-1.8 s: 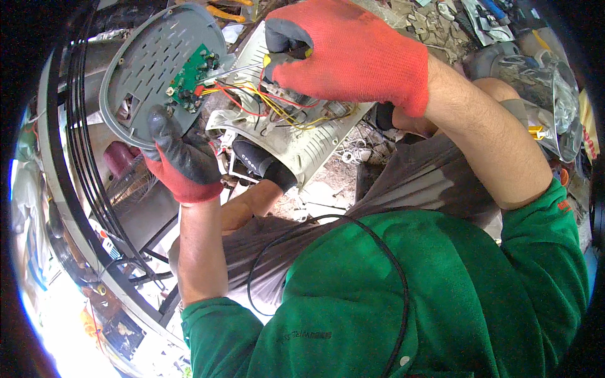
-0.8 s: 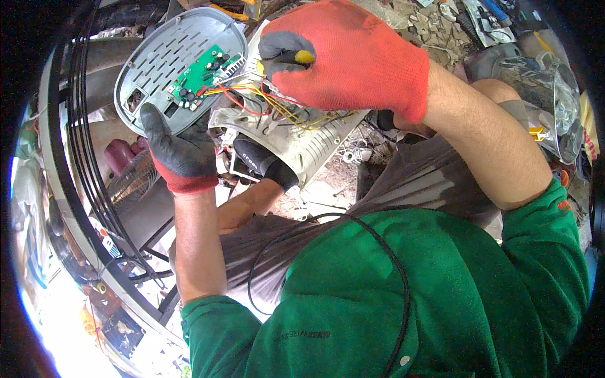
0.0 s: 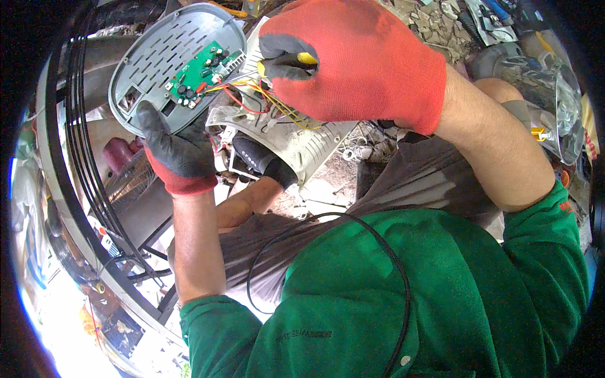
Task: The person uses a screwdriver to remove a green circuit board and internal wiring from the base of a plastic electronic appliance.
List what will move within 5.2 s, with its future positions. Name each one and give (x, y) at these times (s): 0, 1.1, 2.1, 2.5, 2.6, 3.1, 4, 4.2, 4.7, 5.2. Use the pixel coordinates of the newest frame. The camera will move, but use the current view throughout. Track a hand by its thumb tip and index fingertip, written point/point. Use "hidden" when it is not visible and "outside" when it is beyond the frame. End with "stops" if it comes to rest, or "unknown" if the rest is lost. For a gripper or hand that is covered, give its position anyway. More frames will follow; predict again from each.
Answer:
grey oval vented plastic cover: (170, 64) (175, 62) (176, 63) (182, 61) (178, 59) (167, 70) (151, 78) (153, 79) (159, 76) (147, 81)
yellow and black screwdriver: (262, 68) (272, 45) (275, 58) (284, 58) (285, 54) (270, 66) (266, 71) (263, 64) (277, 64) (260, 64)
green circuit board with wires: (199, 74) (203, 69) (210, 70) (214, 69) (210, 66) (200, 75) (187, 81) (189, 81) (194, 81) (181, 82)
left hand: (142, 107)/(154, 79) (147, 104)/(161, 79) (154, 101)/(157, 80) (161, 102)/(167, 82) (164, 102)/(167, 83) (166, 132)/(182, 103) (152, 144)/(171, 114) (154, 145)/(175, 109) (165, 147)/(181, 115) (168, 135)/(167, 105)
right hand: (298, 85)/(307, 59) (299, 48)/(311, 32) (308, 70)/(314, 50) (313, 71)/(328, 54) (309, 70)/(326, 53) (292, 61)/(306, 69) (283, 78)/(268, 54) (276, 60)/(302, 53) (297, 72)/(305, 62) (281, 65)/(282, 42)

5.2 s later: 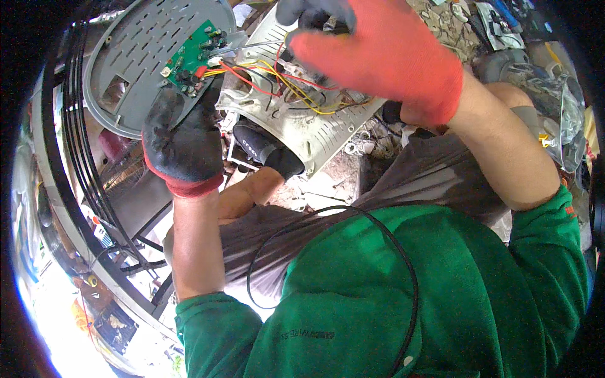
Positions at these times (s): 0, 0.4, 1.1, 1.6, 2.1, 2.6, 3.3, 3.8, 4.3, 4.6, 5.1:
grey oval vented plastic cover: (156, 55) (165, 52) (151, 56) (155, 54) (158, 51) (174, 50) (164, 58) (161, 65) (159, 67) (160, 65) (155, 63)
yellow and black screwdriver: (287, 42) (303, 44) (299, 39) (300, 38) (292, 41) (278, 4) (281, 12) (269, 17) (265, 15) (266, 19) (272, 15)
green circuit board with wires: (193, 58) (203, 55) (192, 57) (198, 57) (197, 54) (209, 52) (199, 58) (197, 65) (194, 65) stops
left hand: (175, 114)/(174, 82) (182, 116)/(182, 92) (155, 121)/(166, 81) (173, 111)/(183, 81) (163, 103)/(164, 66) (176, 95)/(182, 59) (173, 103)/(180, 69) (172, 112)/(176, 79) (172, 111)/(177, 80) (165, 117)/(179, 86) (162, 117)/(178, 83)
right hand: (313, 44)/(312, 23) (325, 47)/(338, 42) (317, 56)/(338, 38) (330, 52)/(338, 32) (318, 46)/(317, 22) outside outside (344, 17)/outside (334, 8)/outside (301, 7)/outside (328, 7)/outside

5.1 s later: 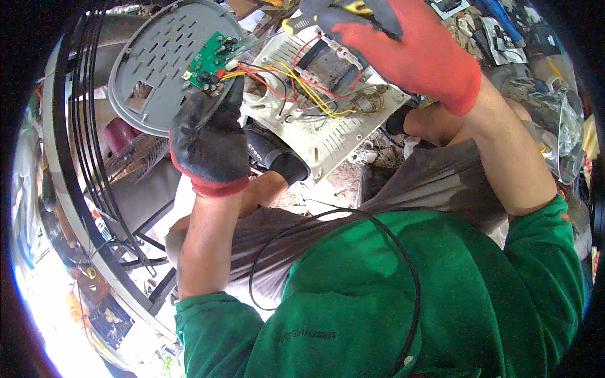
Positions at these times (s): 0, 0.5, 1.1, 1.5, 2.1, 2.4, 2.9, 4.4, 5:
yellow and black screwdriver: (295, 25) (297, 28) (289, 34) (291, 24) (287, 30) (297, 21) (302, 28) (305, 16) outside
left hand: (176, 114)/(194, 82) (184, 115)/(198, 91) (188, 108)/(200, 85) (187, 109)/(202, 83) (192, 111)/(203, 89) (203, 109)/(203, 89) (207, 103)/(198, 80) (199, 111)/(207, 86) (172, 88)/(168, 66)
right hand: (347, 21)/(329, 0) (341, 28)/(336, 12) (318, 16)/outside (350, 33)/outside (342, 24)/(322, 7) (347, 27)/outside (351, 21)/outside (346, 16)/outside outside

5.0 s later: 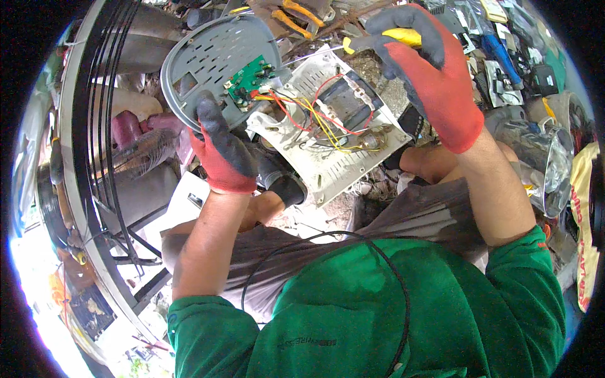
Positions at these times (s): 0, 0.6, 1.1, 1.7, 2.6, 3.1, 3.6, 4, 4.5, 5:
grey oval vented plastic cover: (217, 68) (233, 61) (234, 53) (273, 66) (233, 109) (230, 97) (236, 95) stops
yellow and black screwdriver: (354, 44) (367, 44) (371, 12) (361, 12) (327, 65) (356, 76) (352, 79) (352, 75) (352, 76) (355, 72)
green circuit board with wires: (249, 80) (251, 78) (251, 75) (306, 92) (263, 99) (258, 84) (265, 83) stops
left hand: (207, 97)/(200, 73) (189, 97)/(207, 69) (185, 93)/(204, 67) (177, 127)/(229, 85) (204, 117)/(213, 101) (206, 110)/(210, 96) (210, 114)/(202, 97) (212, 111)/(206, 96) (221, 115)/(212, 98) (223, 134)/(207, 108)
right hand: (389, 44)/(384, 29) (387, 52)/(399, 31) (387, 30)/(373, 22) (364, 47)/(363, 28) (345, 89)/(338, 69) (374, 103)/(378, 62) (374, 106)/(375, 77) (374, 105)/(375, 72) (371, 103)/(372, 70) (374, 76)/(365, 84)

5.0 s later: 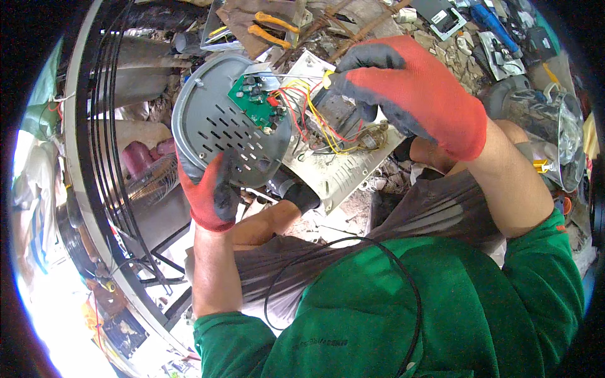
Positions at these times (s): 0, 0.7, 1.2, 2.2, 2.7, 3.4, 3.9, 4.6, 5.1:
yellow and black screwdriver: (331, 79) (335, 81) (340, 81) (339, 75) (340, 74) (315, 56) (300, 60) (318, 56) (308, 58)
left hand: (222, 159)/(204, 136) (225, 160)/(195, 130) (230, 157)/(198, 132) (241, 160)/(201, 132) (241, 157)/(202, 129) (226, 155)/(201, 133) (218, 160)/(228, 150) (214, 155)/(218, 140) (225, 161)/(217, 145)
right hand: (350, 80)/(345, 89) (347, 94)/(336, 58) (351, 90)/(346, 53) (355, 83)/(352, 57) (354, 80)/(351, 48) (356, 37)/(345, 22) (355, 55)/(342, 41) (337, 30)/outside (354, 66)/(352, 38)

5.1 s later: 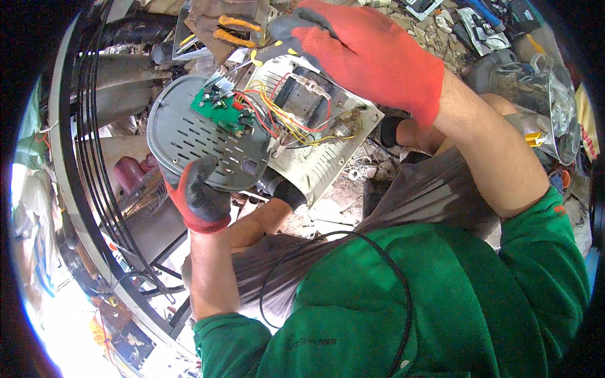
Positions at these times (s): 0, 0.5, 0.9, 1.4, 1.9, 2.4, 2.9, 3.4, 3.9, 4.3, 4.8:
grey oval vented plastic cover: (207, 135) (212, 130) (216, 131) (212, 136) (214, 133) (217, 132) (215, 130) (210, 128) (201, 125) (219, 121) (223, 117)
yellow and black screwdriver: (262, 55) (267, 43) (268, 45) (272, 58) (270, 53) (267, 47) (297, 61) (292, 48) (296, 42) (303, 36) (301, 39)
green circuit board with wires: (221, 109) (231, 104) (236, 104) (231, 110) (233, 108) (237, 107) (236, 105) (237, 102) (260, 96) (268, 84) (252, 85)
left hand: (206, 166)/(198, 150) (205, 158)/(182, 140) (213, 157)/(185, 139) (204, 156)/(182, 136) (203, 154)/(182, 136) (209, 153)/(182, 135) (210, 150)/(181, 132) (207, 155)/(174, 139) (198, 160)/(168, 139) (189, 126)/(181, 109) (195, 118)/(163, 112)
right hand: (309, 55)/(306, 27) (304, 43)/(293, 16) (302, 33)/(289, 7) (314, 36)/(299, 15) (311, 36)/(298, 8) (310, 44)/(279, 4) (327, 66)/(304, 30) (291, 72)/(293, 53) (287, 73)/(282, 66) (290, 59)/(288, 65) (287, 61)/(291, 70)

